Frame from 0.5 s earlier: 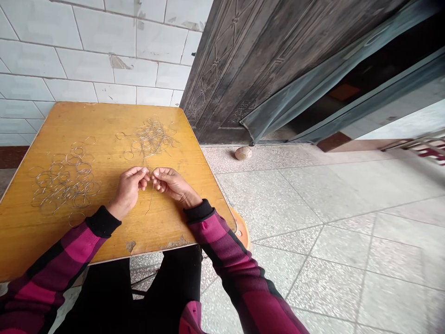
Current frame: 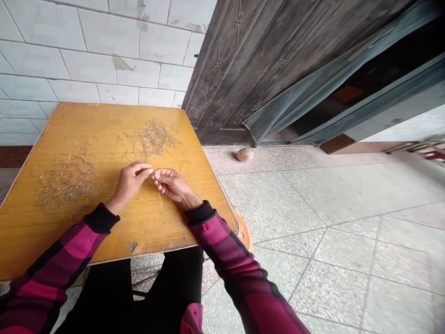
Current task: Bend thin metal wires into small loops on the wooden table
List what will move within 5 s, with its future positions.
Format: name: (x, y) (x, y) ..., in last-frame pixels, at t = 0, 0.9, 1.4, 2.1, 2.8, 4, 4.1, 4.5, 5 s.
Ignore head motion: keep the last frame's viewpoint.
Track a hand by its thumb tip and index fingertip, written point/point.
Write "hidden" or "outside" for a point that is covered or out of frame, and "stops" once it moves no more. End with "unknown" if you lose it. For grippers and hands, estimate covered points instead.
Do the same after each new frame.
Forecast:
thin metal wire: (156, 186) (154, 184) (157, 185) (158, 183) (165, 187) (172, 180) stops
left hand: (152, 170)/(153, 170) (149, 167)/(149, 172) (150, 167)/(150, 170) (151, 168)/(152, 171) (164, 189)/(163, 169) (92, 188)/(93, 176) (73, 199)/(77, 193) (75, 225)/(77, 231) (77, 217)/(79, 221)
right hand: (154, 176)/(154, 178) (152, 176)/(155, 178) (154, 175)/(155, 177) (154, 173)/(158, 178) (160, 173)/(165, 177) (163, 167)/(161, 171) (143, 192)/(141, 195) (132, 210)/(129, 211) (132, 209)/(130, 210)

